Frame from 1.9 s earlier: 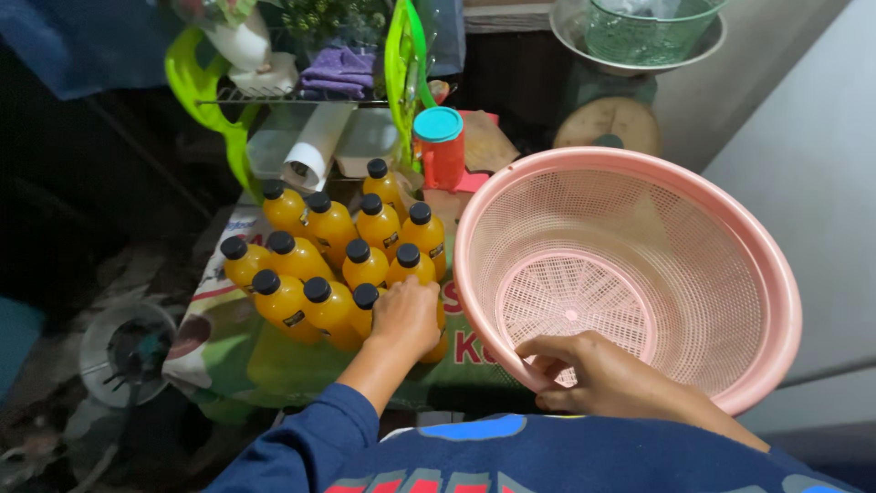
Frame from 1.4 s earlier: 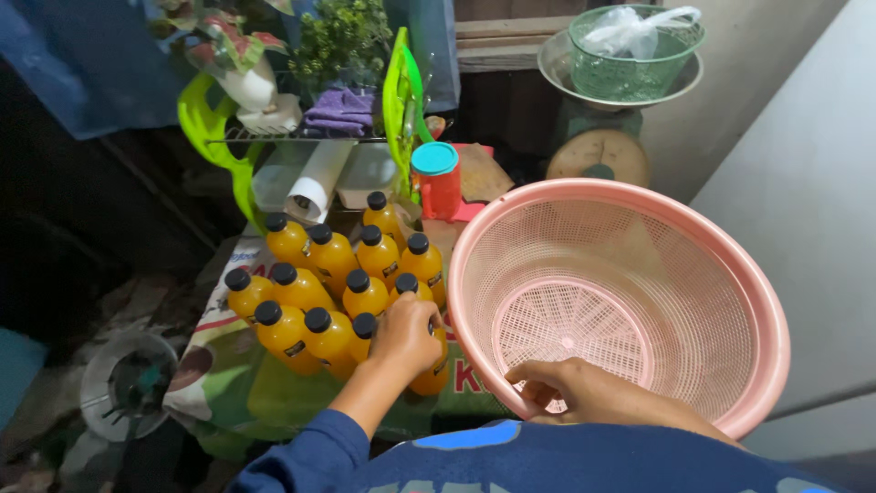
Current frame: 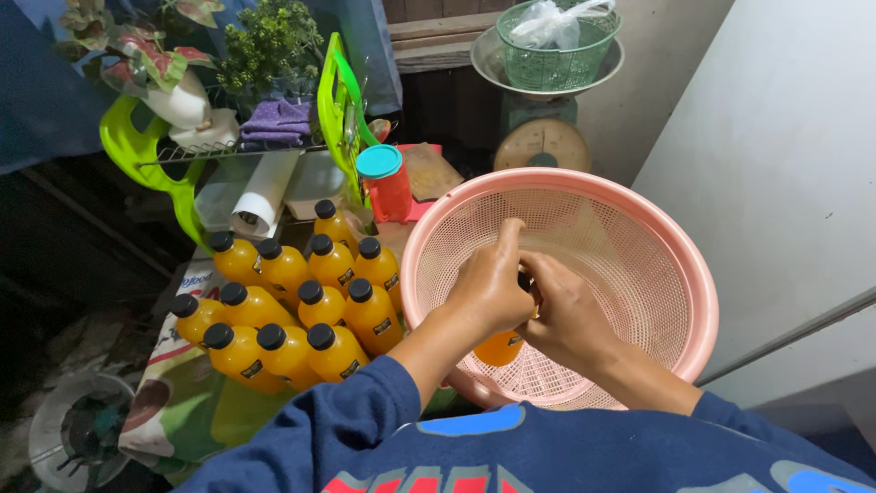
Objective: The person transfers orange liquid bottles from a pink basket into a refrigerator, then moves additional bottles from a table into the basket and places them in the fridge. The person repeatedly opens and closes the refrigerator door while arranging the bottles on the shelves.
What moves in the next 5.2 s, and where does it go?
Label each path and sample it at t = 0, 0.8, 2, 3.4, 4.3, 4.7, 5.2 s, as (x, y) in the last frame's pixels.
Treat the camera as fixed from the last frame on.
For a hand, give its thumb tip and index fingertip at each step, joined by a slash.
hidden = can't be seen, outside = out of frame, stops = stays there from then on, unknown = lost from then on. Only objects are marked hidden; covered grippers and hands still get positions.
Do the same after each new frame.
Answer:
pink plastic basket: (558, 290) (545, 284) (547, 286) (516, 285) stops
orange juice bottle with black cap: (501, 337) (551, 298) (555, 305) (542, 276) stops
orange juice bottle with black cap: (372, 318) (372, 318) (372, 318) (334, 316) (352, 324) (341, 295) (372, 245)
orange juice bottle with black cap: (337, 356) (337, 356) (337, 356) (310, 360) (324, 365) (330, 367) (335, 368)
left hand: (525, 295)/(518, 221) (466, 325)/(451, 302) (460, 334)/(451, 321) (337, 338)/(346, 326) (344, 339)/(347, 329) (347, 343)/(347, 333) (374, 331)/(369, 313)
right hand: (512, 309)/(508, 260) (552, 277)/(562, 255) (554, 280)/(559, 257) (362, 307)/(353, 271) (368, 317)/(368, 299) (362, 273)/(367, 247) (416, 191)/(434, 179)

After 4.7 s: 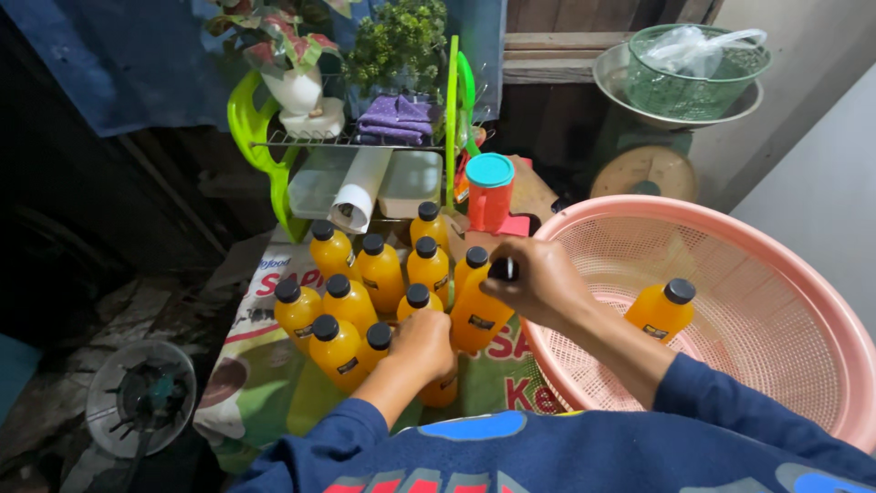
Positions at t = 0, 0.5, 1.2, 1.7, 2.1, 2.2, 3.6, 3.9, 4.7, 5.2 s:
orange juice bottle with black cap: (482, 308) (566, 264) (663, 353) (661, 368) (651, 364) (651, 362) stops
orange juice bottle with black cap: (438, 381) (451, 384) (451, 350) (451, 350) (451, 350) (451, 350) (433, 380) (444, 379) (608, 262) (615, 300)
left hand: (443, 354)/(440, 342) (477, 346)/(471, 326) (616, 337)/(610, 291) (602, 347)/(587, 303) (594, 347)/(584, 310) (598, 334)/(598, 305) (387, 349)/(395, 331) (393, 342)/(397, 334) (389, 339)/(395, 326) (386, 336)/(392, 320)
right hand: (488, 285)/(492, 258) (604, 209)/(615, 198) (685, 321)/(702, 302) (675, 343)/(693, 324) (662, 339)/(683, 314) (662, 331)/(685, 302) (442, 395)/(433, 362) (451, 387)/(446, 357) (657, 208)/(658, 203) (620, 268)/(636, 254)

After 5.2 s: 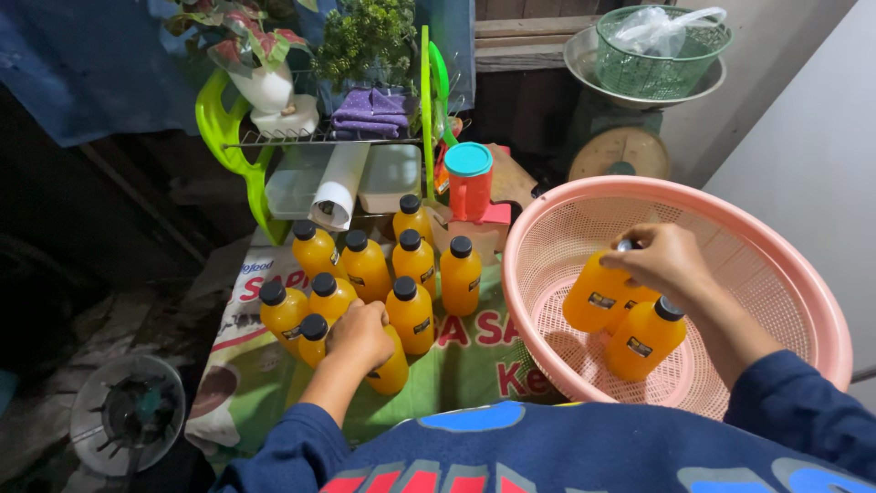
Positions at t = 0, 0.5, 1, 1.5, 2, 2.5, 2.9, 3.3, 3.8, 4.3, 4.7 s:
pink plastic basket: (673, 301) (673, 301) (673, 301) (642, 296) (631, 325) (635, 309) (637, 302) (653, 306) (687, 309) (711, 326) (736, 341)
orange juice bottle with black cap: (602, 289) (587, 317) (584, 316) (596, 336) stops
left hand: (379, 339)/(384, 323) (375, 340)/(380, 327) (369, 343)/(375, 325) (506, 237)/(497, 231) (550, 255)/(523, 213) (557, 251)/(525, 202) (556, 248)/(522, 197) (557, 238)/(522, 205) (582, 193)/(550, 197) (587, 213)/(555, 220) (600, 220)/(571, 218)
right hand: (606, 258)/(621, 243) (589, 288)/(597, 276) (595, 281)/(608, 258) (735, 308)/(764, 292) (782, 365)/(842, 338) (831, 339)/(852, 327) (820, 330)/(835, 318) (833, 326)/(848, 312) (871, 338)/outside outside outside

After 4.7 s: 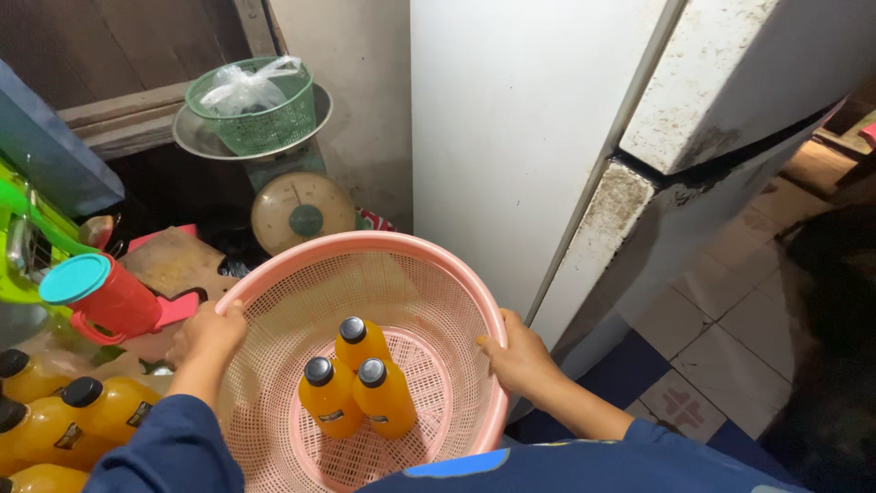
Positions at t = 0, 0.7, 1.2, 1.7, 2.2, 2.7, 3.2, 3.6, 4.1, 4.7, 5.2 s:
pink plastic basket: (359, 364) (430, 419) (429, 415) (479, 393) stops
lower refrigerator door: (657, 253) (657, 253) (657, 253) (657, 253) (851, 272) outside (792, 218) (832, 258) outside outside outside
left hand: (237, 303)/(220, 309) (598, 432)/(557, 358) (586, 446)/(552, 379) (751, 268)/(689, 225) (795, 177)/(710, 160) (767, 159)/(703, 153) (685, 177)/(651, 184) (812, 282)/(768, 283) outside outside outside
right hand: (481, 340)/(491, 321) (617, 420)/(603, 354) (661, 477)/(629, 433) (783, 220)/(799, 211) (784, 198)/(756, 186) (772, 162)/(736, 171) (704, 183)/(696, 201) (810, 242)/(806, 282) outside outside outside

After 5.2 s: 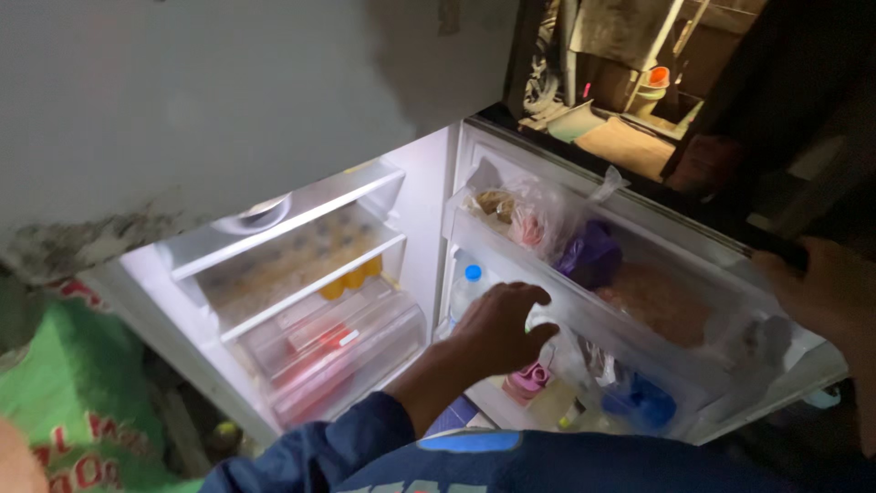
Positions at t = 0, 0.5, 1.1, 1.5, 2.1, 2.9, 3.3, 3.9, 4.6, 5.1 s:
lower refrigerator door: (630, 301) (648, 259) (638, 245) (642, 244) (640, 244) (637, 233) (632, 236) (624, 239) (327, 397) (327, 397)
left hand: (554, 332)/(546, 302) (537, 293)/(549, 236) (531, 288)/(550, 238) (535, 293)/(555, 237) (539, 295)/(557, 236) (545, 289)/(563, 230) (548, 292)/(566, 235) (544, 313)/(553, 254) (375, 404)/(336, 352) outside
right hand: (764, 256)/(810, 257) (611, 300)/(621, 280) (619, 281)/(625, 275) (625, 278)/(632, 271) (634, 274)/(636, 262) (646, 263)/(641, 241) (647, 269)/(646, 239) (640, 277)/(649, 233) (423, 377)/(404, 331) (267, 485)/(237, 437)

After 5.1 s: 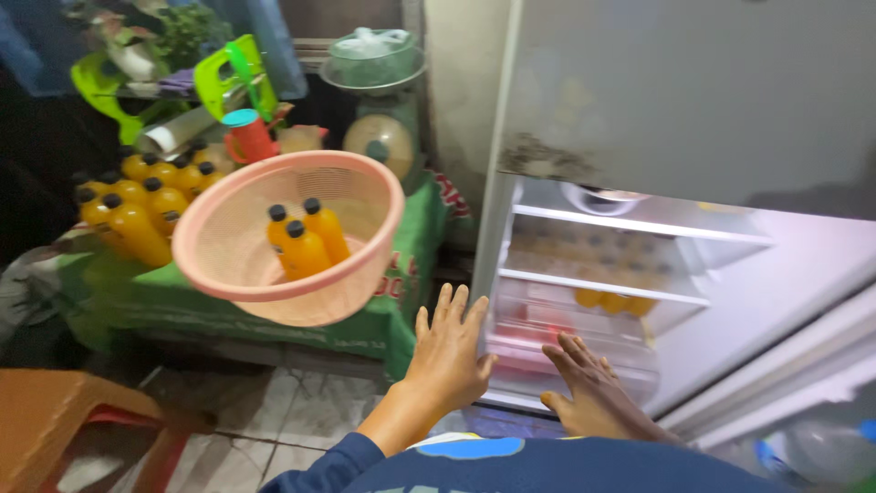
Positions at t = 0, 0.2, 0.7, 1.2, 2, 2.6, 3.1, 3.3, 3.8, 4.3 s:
pink plastic basket: (290, 236) (290, 236) (276, 228) (283, 233) (315, 230) (325, 230) (337, 249) (345, 265) (370, 308) (386, 332)
left hand: (491, 360)/(481, 298) (428, 343)/(414, 284) (292, 256)/(284, 244) (206, 221)/(204, 218) (194, 188)/(191, 202) (202, 189)/(205, 204) (205, 210)/(207, 223) (208, 232)/(212, 246) (222, 282)/(228, 294) (233, 297)/(236, 309)
right hand: (545, 400)/(547, 347) (485, 375)/(486, 325) (401, 275)/(408, 256) (365, 219)/(377, 208) (388, 188)/(399, 193) (394, 184)/(406, 191) (412, 208)/(424, 214) (423, 221)/(435, 227) (465, 264)/(475, 268) (492, 303)/(500, 307)

